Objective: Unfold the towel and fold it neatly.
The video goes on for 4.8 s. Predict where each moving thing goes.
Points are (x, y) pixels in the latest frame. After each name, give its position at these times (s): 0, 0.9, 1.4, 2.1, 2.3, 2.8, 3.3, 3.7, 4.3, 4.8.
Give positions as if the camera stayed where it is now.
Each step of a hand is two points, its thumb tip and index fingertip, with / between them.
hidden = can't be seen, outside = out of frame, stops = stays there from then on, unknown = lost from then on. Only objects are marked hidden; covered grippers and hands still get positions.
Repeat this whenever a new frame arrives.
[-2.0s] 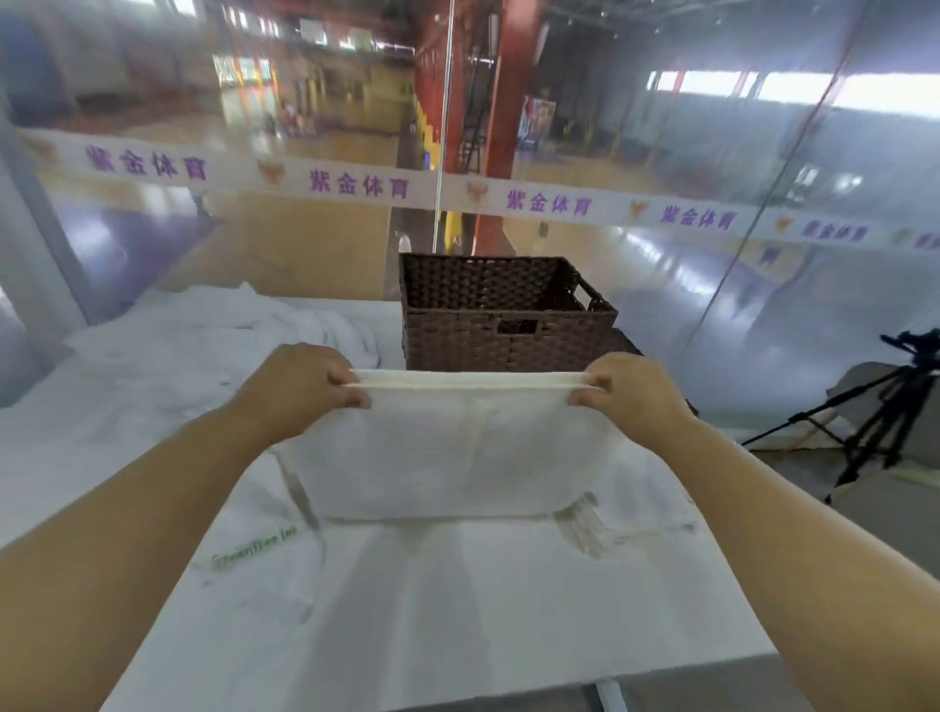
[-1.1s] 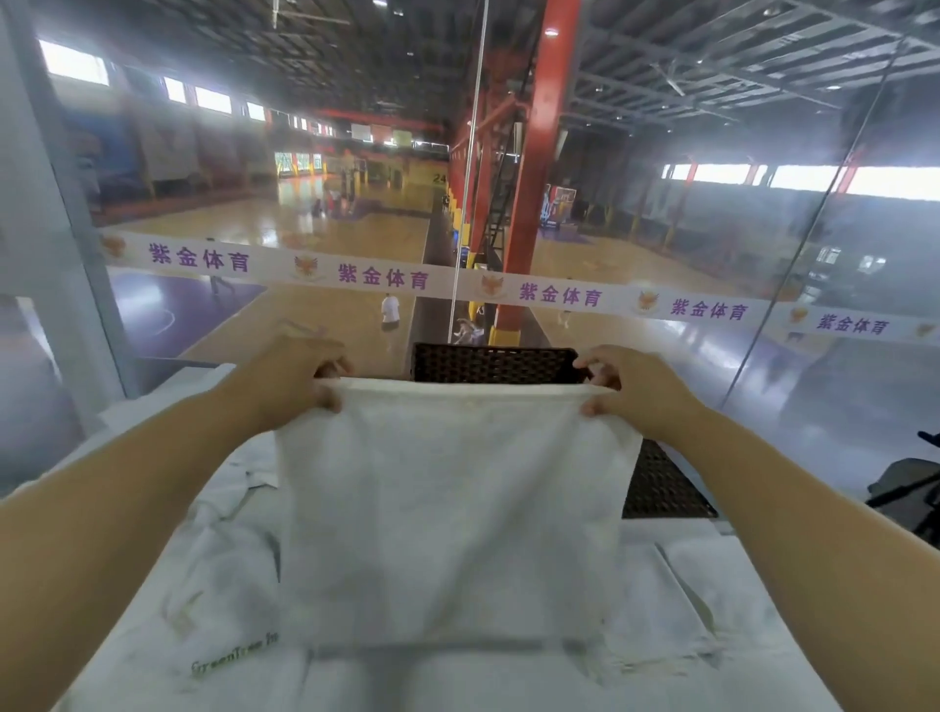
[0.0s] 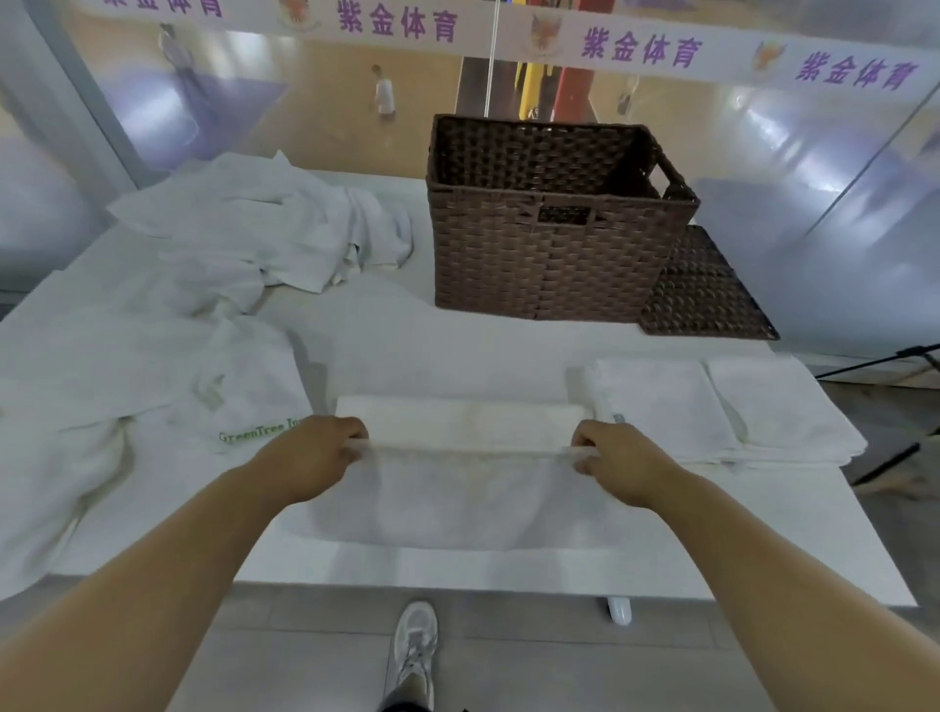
cream-white towel: (463, 473) (468, 494) (470, 489) (485, 481) (485, 483) (481, 474) (504, 413) (502, 464) (487, 490) (491, 462)
left hand: (356, 442)/(362, 443) (403, 389)/(393, 392) (412, 416)/(448, 401) (444, 415)/(424, 420) (444, 409)/(424, 407) (439, 404)/(429, 383) (454, 376)/(451, 353) (457, 342)/(442, 333) (450, 461)/(430, 455) (456, 427)/(437, 421)
right hand: (578, 456)/(578, 456) (536, 398)/(543, 401) (496, 457)/(503, 437) (517, 419)/(525, 390) (526, 443)/(553, 432) (533, 436)/(551, 410) (545, 389)/(560, 363) (555, 351)/(568, 346) (526, 477)/(555, 461) (531, 442)/(558, 421)

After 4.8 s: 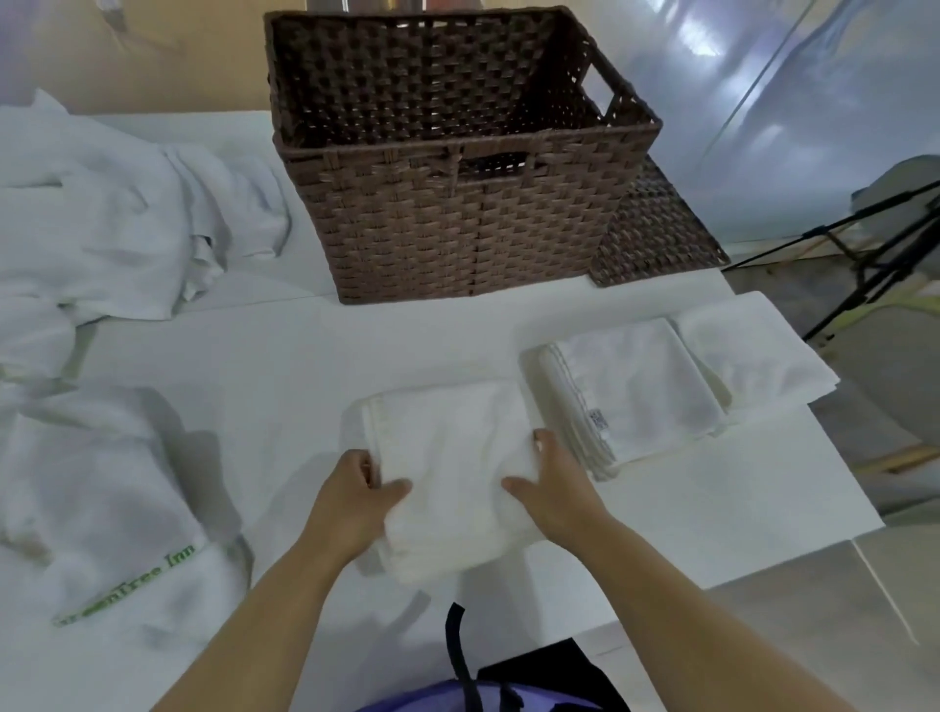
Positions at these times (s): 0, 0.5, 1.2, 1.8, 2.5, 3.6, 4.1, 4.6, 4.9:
cream-white towel: (452, 473) (603, 367) (726, 367) (748, 344) stops
white towel with green GreenTree Inn lettering: (110, 521) (110, 521) (110, 521) (110, 521) (110, 521) (309, 460) (311, 392) (377, 478) (377, 478)
left hand: (408, 485)/(381, 478) (586, 369)/(594, 334) (736, 353)/(715, 330) (579, 360)/(554, 354) (148, 584)/(116, 563) (196, 513)/(208, 492) (54, 284)/(65, 283) (294, 482)/(284, 467) (307, 511)/(273, 501)
right hand: (504, 477)/(528, 437) (689, 356)/(695, 309) (818, 347)/(812, 320) (685, 316)/(666, 288) (315, 481)/(317, 451) (408, 395)/(405, 401) (460, 290)/(458, 313) (471, 428)/(481, 409) (418, 384)/(430, 364)

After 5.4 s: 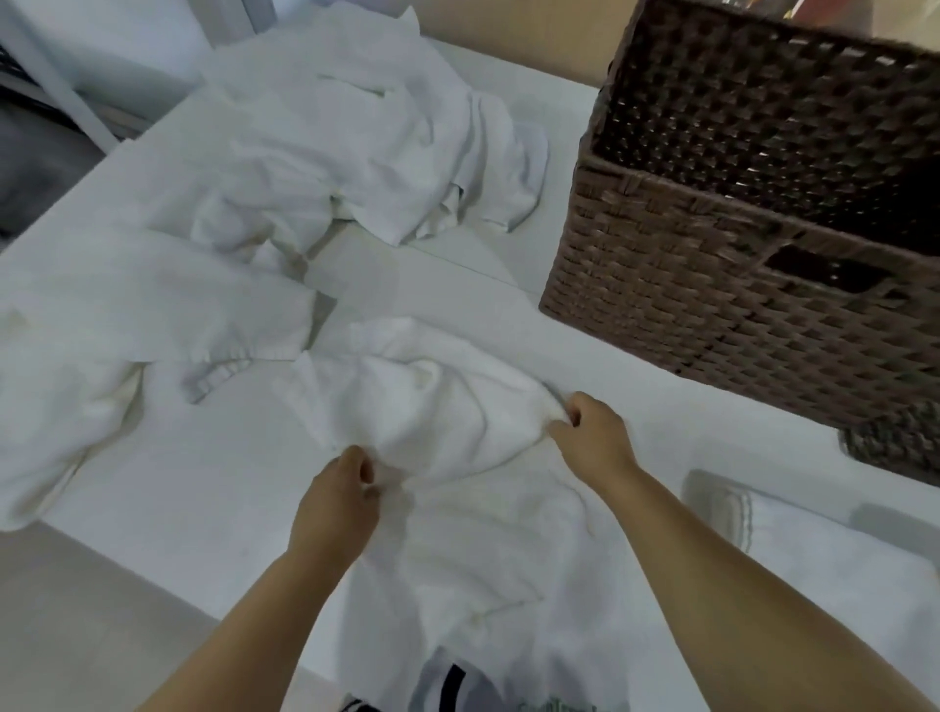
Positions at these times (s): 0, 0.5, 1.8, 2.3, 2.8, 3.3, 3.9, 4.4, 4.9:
white towel with green GreenTree Inn lettering: (463, 492) (434, 522) (234, 583) outside outside (410, 586) (474, 518) (470, 494) (458, 498)
left hand: (371, 485)/(362, 482) (312, 439)/(317, 427) outside outside (103, 396)/(99, 405) (340, 378)/(337, 378) (388, 461)/(393, 443) (386, 484)/(396, 455) (296, 606)/(323, 575)
right hand: (555, 426)/(572, 431) (580, 450)/(583, 450) (637, 623)/(652, 552) outside outside (649, 518)/(650, 533) (560, 507)/(582, 469) (548, 512)/(570, 472) (451, 661)/(478, 610)

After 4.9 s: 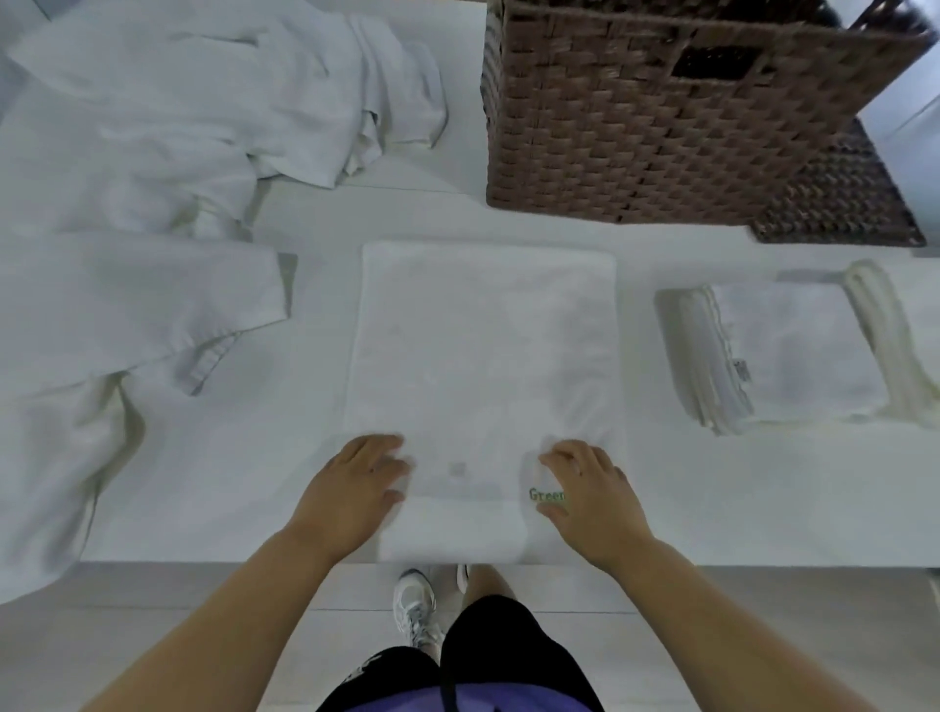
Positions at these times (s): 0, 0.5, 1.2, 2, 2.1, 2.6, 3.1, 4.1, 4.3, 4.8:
white towel with green GreenTree Inn lettering: (485, 382) (483, 385) (489, 377) (493, 359) (495, 359) (493, 359) (488, 348) (515, 331) (527, 217) (476, 415)
left hand: (386, 518)/(399, 483) (392, 444)/(393, 444) (386, 400)/(413, 388) (402, 494)/(405, 456) (406, 500)/(404, 458) (426, 439)/(406, 442) (422, 400)/(416, 395) (376, 139)/(372, 140) (360, 62)/(335, 46) (375, 472)/(371, 470)
right hand: (535, 499)/(539, 457) (538, 491)/(544, 461) (603, 413)/(582, 409) (585, 445)/(560, 432) (573, 456)/(558, 438) (565, 489)/(575, 460) (583, 402)/(585, 399) (732, 183)/(767, 188) (778, 90)/(826, 90) (606, 473)/(602, 471)

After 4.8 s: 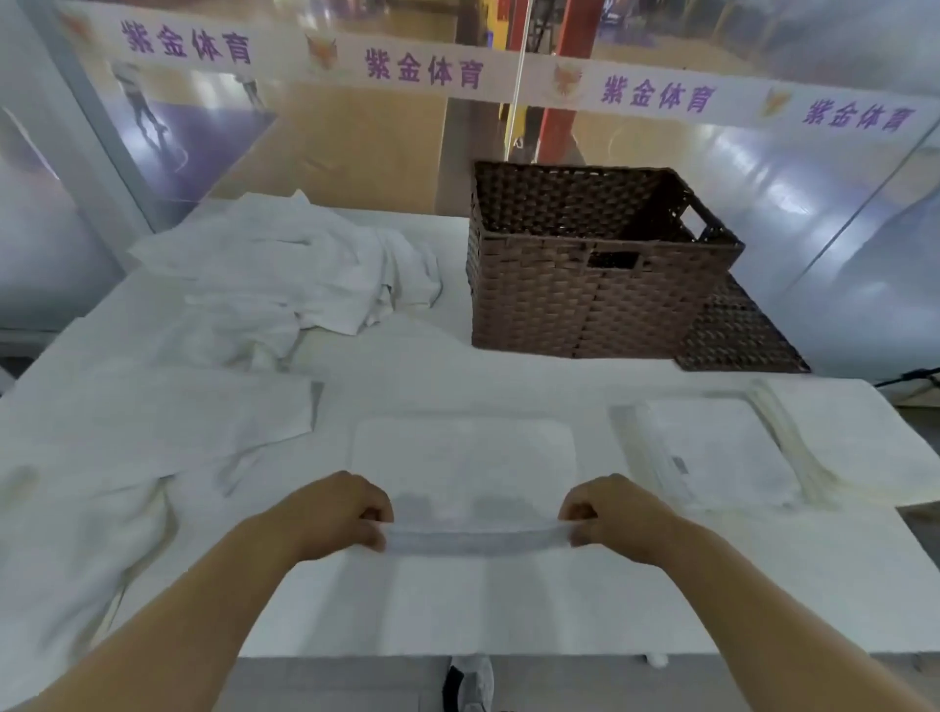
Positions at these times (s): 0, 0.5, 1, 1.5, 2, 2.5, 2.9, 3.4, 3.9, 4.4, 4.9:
white towel with green GreenTree Inn lettering: (467, 492) (464, 522) (464, 512) (467, 511) (487, 498) (490, 500) (500, 457) (517, 504) (493, 523) (507, 535) (635, 405)
left hand: (386, 542)/(383, 539) (390, 473)/(389, 476) (395, 453)/(392, 457) (428, 469)/(440, 460) (454, 461)/(433, 474) (450, 472)/(437, 482) (472, 457)/(462, 410) (477, 445)/(467, 430) (454, 528)/(429, 516) (476, 546)/(468, 540) (613, 424)/(611, 381)
right hand: (572, 540)/(568, 536) (548, 479)/(542, 485) (530, 456)/(536, 457) (515, 515)/(508, 485) (523, 458)/(535, 424) (527, 496)/(541, 498) (538, 471)/(546, 424) (560, 452)/(568, 434) (537, 546)/(565, 519) (547, 552)/(564, 535) (679, 427)/(676, 396)

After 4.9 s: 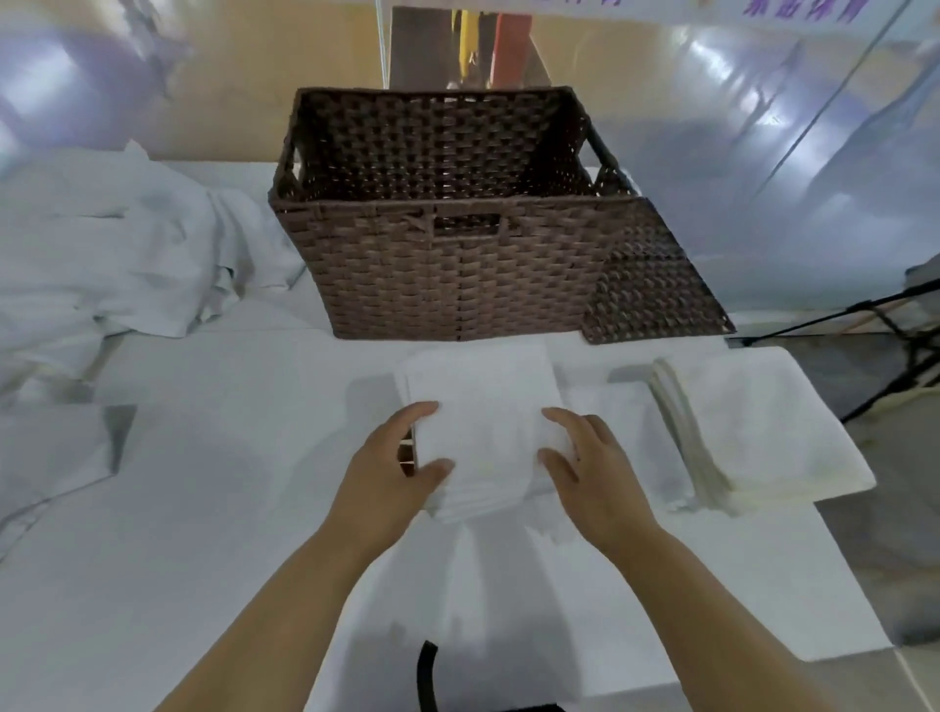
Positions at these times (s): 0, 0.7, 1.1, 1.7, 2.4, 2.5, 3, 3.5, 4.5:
white towel with green GreenTree Inn lettering: (482, 426) (451, 489) stops
large off-white towel: (47, 462) (47, 462) (47, 462) (47, 462) outside outside outside outside (279, 560)
left hand: (444, 460)/(438, 406) (497, 447)/(493, 438) (258, 500)/(257, 494) outside outside outside outside unknown
right hand: (538, 448)/(537, 407) (609, 401)/(614, 377) (397, 427)/(400, 390) (30, 479)/(55, 427) (15, 423)/(44, 436) outside/(18, 406) outside outside (384, 501)/(406, 466)

